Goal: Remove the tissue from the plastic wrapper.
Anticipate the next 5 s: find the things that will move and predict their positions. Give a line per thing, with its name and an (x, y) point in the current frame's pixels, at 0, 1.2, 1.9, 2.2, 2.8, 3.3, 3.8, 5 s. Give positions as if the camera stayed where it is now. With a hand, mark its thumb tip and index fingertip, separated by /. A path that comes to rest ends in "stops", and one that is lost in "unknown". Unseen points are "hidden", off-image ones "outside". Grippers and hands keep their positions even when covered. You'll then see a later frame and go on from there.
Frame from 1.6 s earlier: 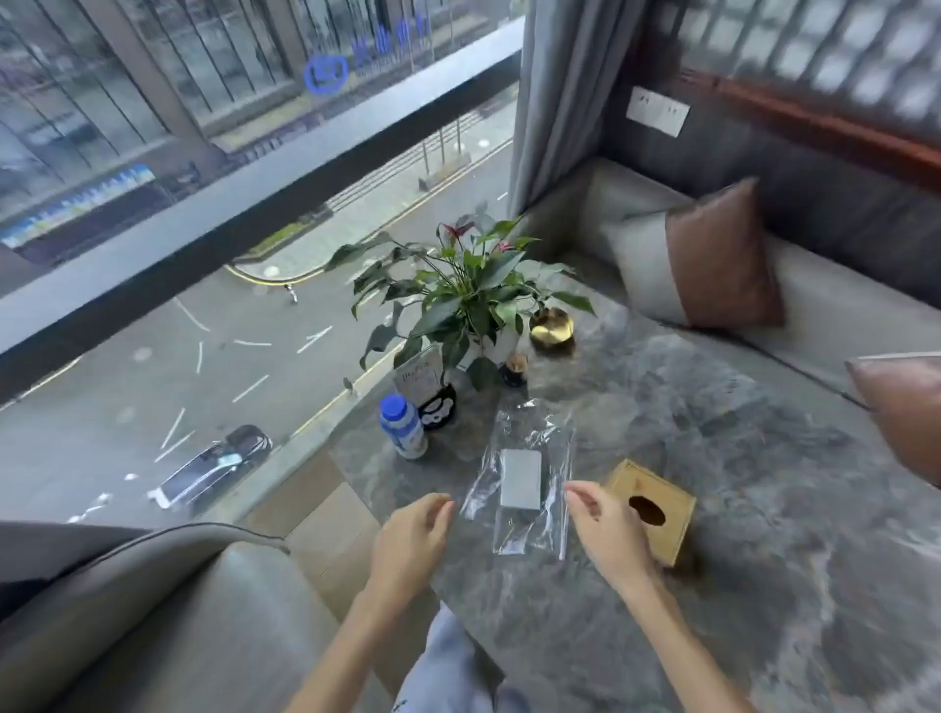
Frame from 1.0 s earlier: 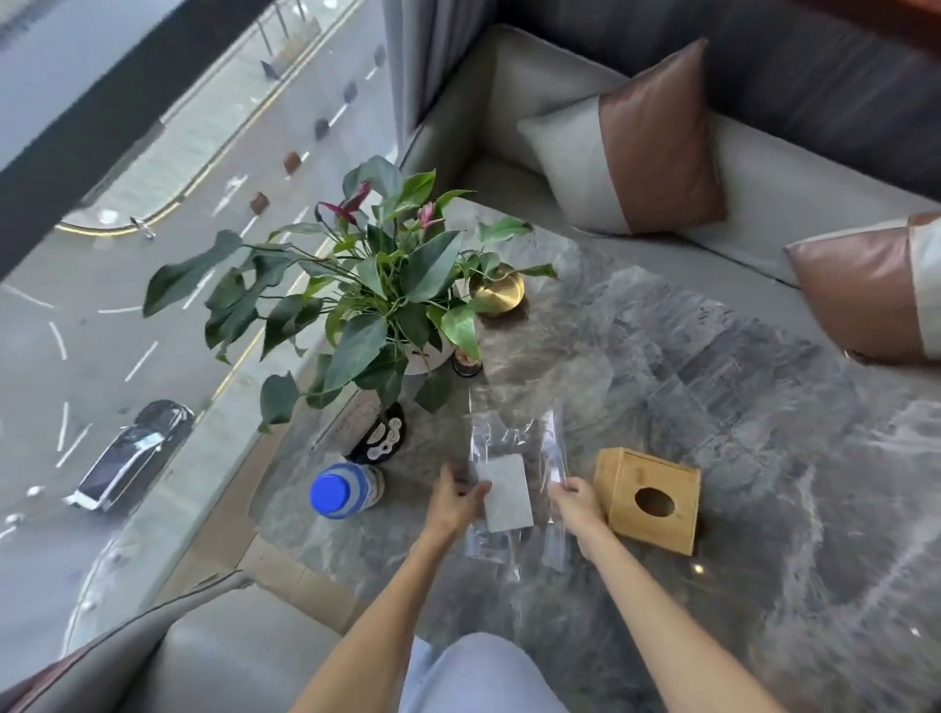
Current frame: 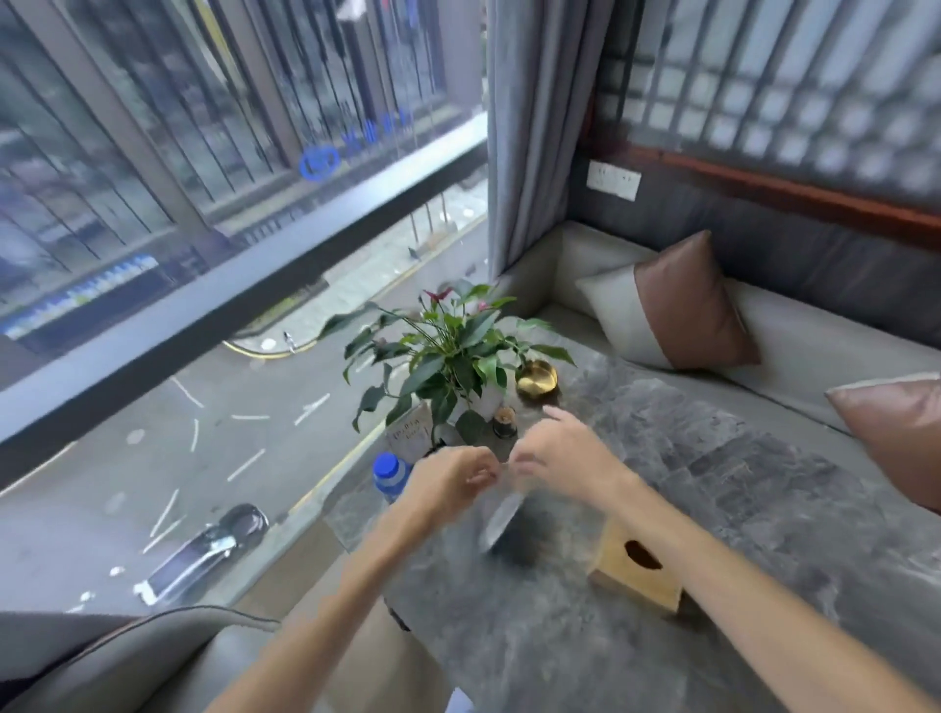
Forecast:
clear plastic wrapper: (507, 507) (548, 282) (689, 149) (744, 70) (554, 63) (498, 136) (529, 53) (586, 165)
white tissue stack: (501, 520) (503, 356) (582, 336) (479, 283) (467, 232) (369, 303) (466, 288) (502, 355)
left hand: (496, 474)/(500, 471) outside outside outside outside outside outside outside
right hand: (514, 465)/(511, 463) (559, 12)/outside outside outside outside outside outside outside

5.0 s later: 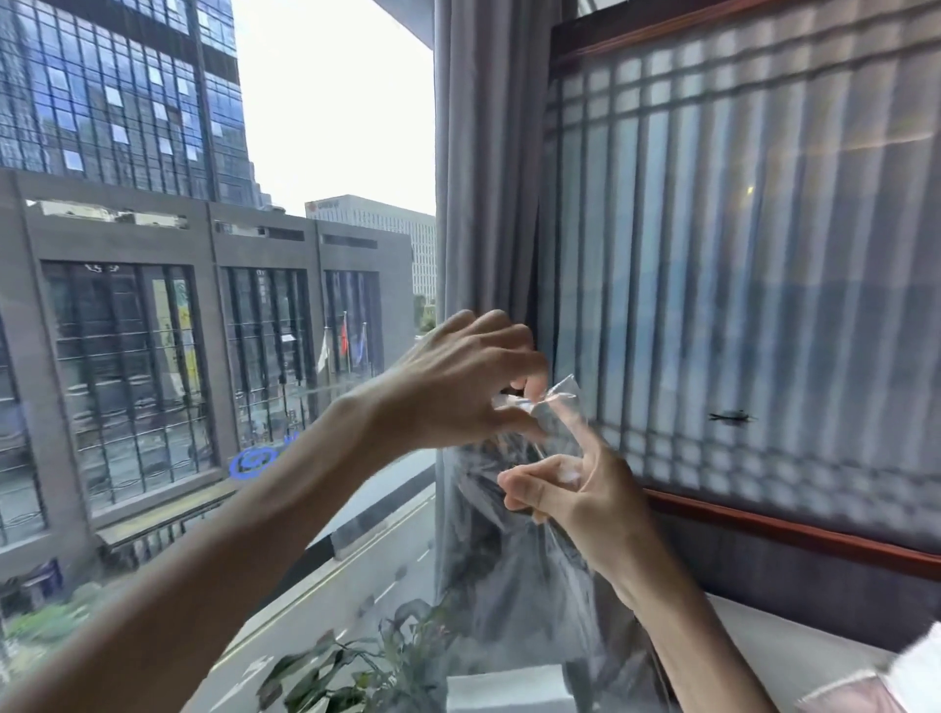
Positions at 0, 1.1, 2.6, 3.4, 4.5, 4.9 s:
clear plastic wrapper: (537, 566) (504, 593) outside outside outside outside
white tissue stack: (509, 692) (472, 669) outside outside outside outside
left hand: (550, 431)/(539, 387) (531, 454)/(515, 462) outside outside outside outside
right hand: (500, 479)/(546, 388) (515, 547)/(507, 480) outside outside outside outside

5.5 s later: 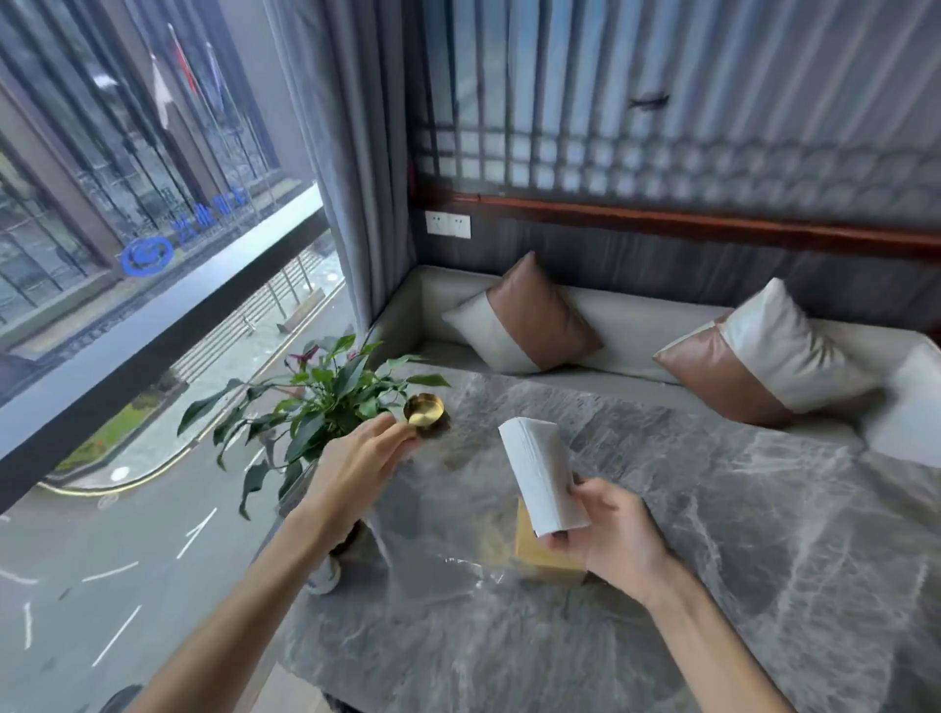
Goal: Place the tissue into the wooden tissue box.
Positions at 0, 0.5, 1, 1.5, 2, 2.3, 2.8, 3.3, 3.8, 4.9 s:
clear plastic wrapper: (441, 515) (435, 513) (437, 556) (446, 527) (434, 541) stops
white tissue stack: (543, 475) (618, 489) (622, 591) (621, 584) (625, 585) (625, 585) (625, 585) (625, 585) (629, 596) (671, 605)
wooden tissue box: (545, 547) (545, 547) (545, 547) (545, 547) (549, 536) (549, 537) (551, 540) (556, 531) (547, 534) (547, 534)
left hand: (420, 440)/(415, 437) (379, 559)/(381, 552) (369, 686)/(388, 640) (449, 582)/(448, 570) (522, 513)/(532, 517) (517, 531)/(519, 516) (516, 534)/(516, 516) (520, 545)/(522, 499) (618, 587)/(618, 591) (654, 610)/(656, 577)
right hand: (560, 487)/(531, 484) (616, 499)/(610, 491) (617, 599)/(649, 600) (624, 584)/(655, 570) (578, 528)/(585, 535) (548, 556)/(578, 511) (568, 534)/(565, 510) (603, 468)/(611, 471) (640, 598)/(633, 601) (692, 632)/(692, 573)

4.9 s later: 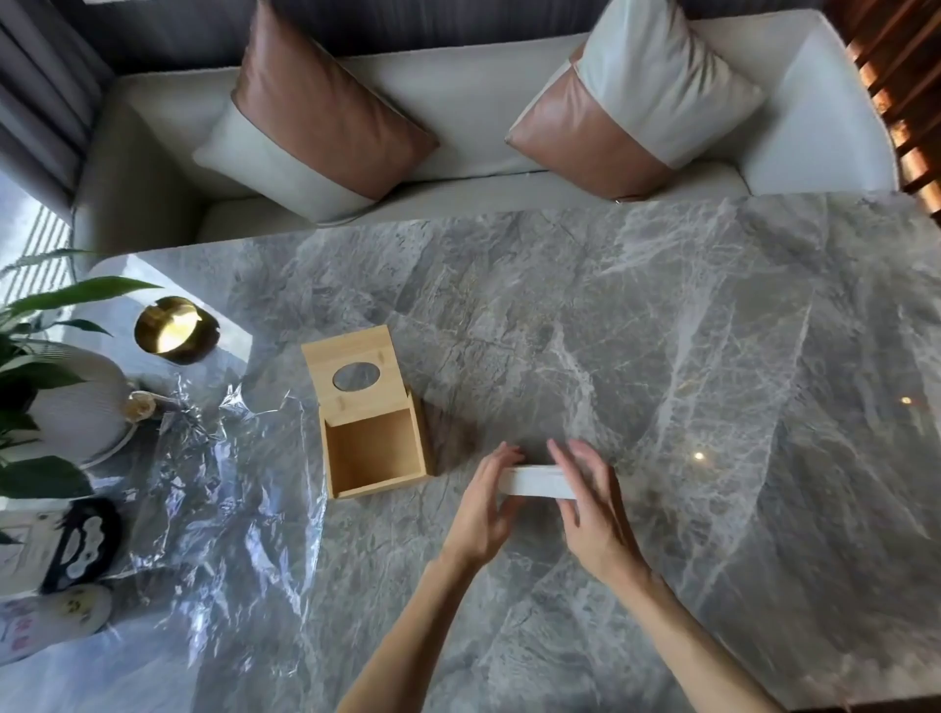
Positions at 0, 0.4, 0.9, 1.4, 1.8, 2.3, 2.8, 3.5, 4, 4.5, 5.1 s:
white tissue stack: (535, 481) (535, 477) (539, 484) (445, 457) (338, 430) (347, 461) (343, 450) (335, 433) (307, 460) stops
wooden tissue box: (375, 444) (375, 444) (375, 444) (376, 442) (400, 438) (377, 438) (355, 436) (363, 435) (355, 443) (370, 441) (394, 405)
left hand: (516, 492)/(515, 451) (525, 490)/(509, 447) (518, 492)/(517, 473) (351, 436)/(337, 411) (331, 494)/(341, 444) (314, 460)/(331, 448) (283, 459)/(332, 447) (335, 477)/(334, 452) (292, 393)/(315, 379) (332, 430)/(332, 395) (351, 428)/(357, 381)
right hand: (564, 496)/(553, 439) (553, 490)/(566, 438) (555, 500)/(563, 452) (450, 466)/(446, 449) (377, 437)/(377, 407) (390, 452)/(386, 440) (360, 477)/(380, 438) (352, 463)/(354, 451) (432, 378)/(437, 382) (393, 419)/(416, 375) (420, 421)/(436, 382)

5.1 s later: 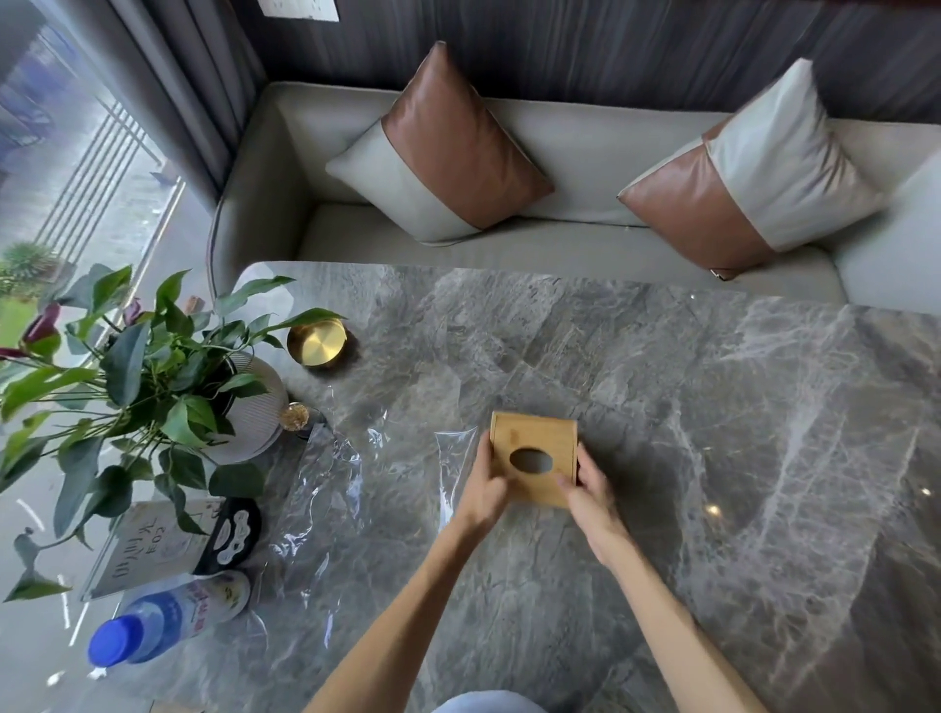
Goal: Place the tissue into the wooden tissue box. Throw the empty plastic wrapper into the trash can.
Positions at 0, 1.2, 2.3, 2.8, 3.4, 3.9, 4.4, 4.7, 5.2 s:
clear plastic wrapper: (365, 515) (380, 531) hidden hidden hidden hidden hidden hidden hidden
wooden tissue box: (532, 460) (535, 397) (535, 397) (535, 397) hidden hidden hidden hidden hidden
left hand: (510, 484)/(508, 435) (309, 468)/(302, 450) unknown
right hand: (555, 480)/(568, 443) (459, 493)/(463, 491) unknown

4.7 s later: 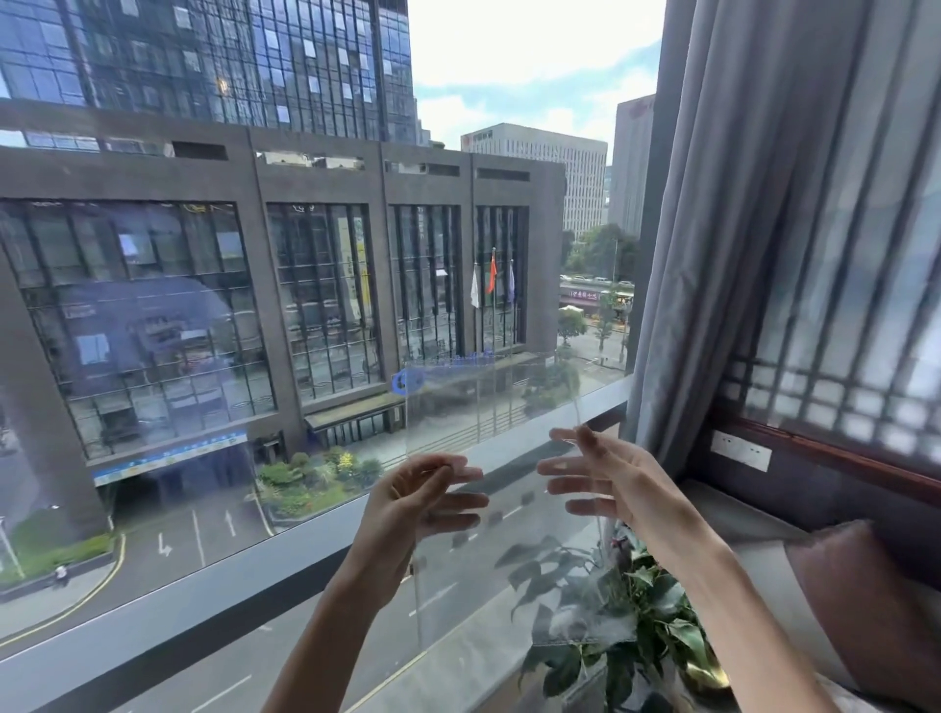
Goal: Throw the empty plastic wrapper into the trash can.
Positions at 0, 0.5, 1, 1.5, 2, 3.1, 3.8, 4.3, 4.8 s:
clear plastic wrapper: (503, 503) (514, 566) (543, 518) (538, 540) (690, 542) outside (590, 709) outside outside
left hand: (452, 471)/(462, 462) (554, 394)/(553, 374) (468, 340)/(433, 259) (457, 497)/(464, 473) (568, 523)/(574, 476) outside/(625, 682) outside/(541, 684) outside outside
right hand: (573, 432)/(550, 430) (552, 469)/(543, 424) (608, 467)/(589, 432) (622, 475)/(586, 445) (775, 503)/(743, 422) (686, 564)/(599, 533) outside/(594, 581) outside outside

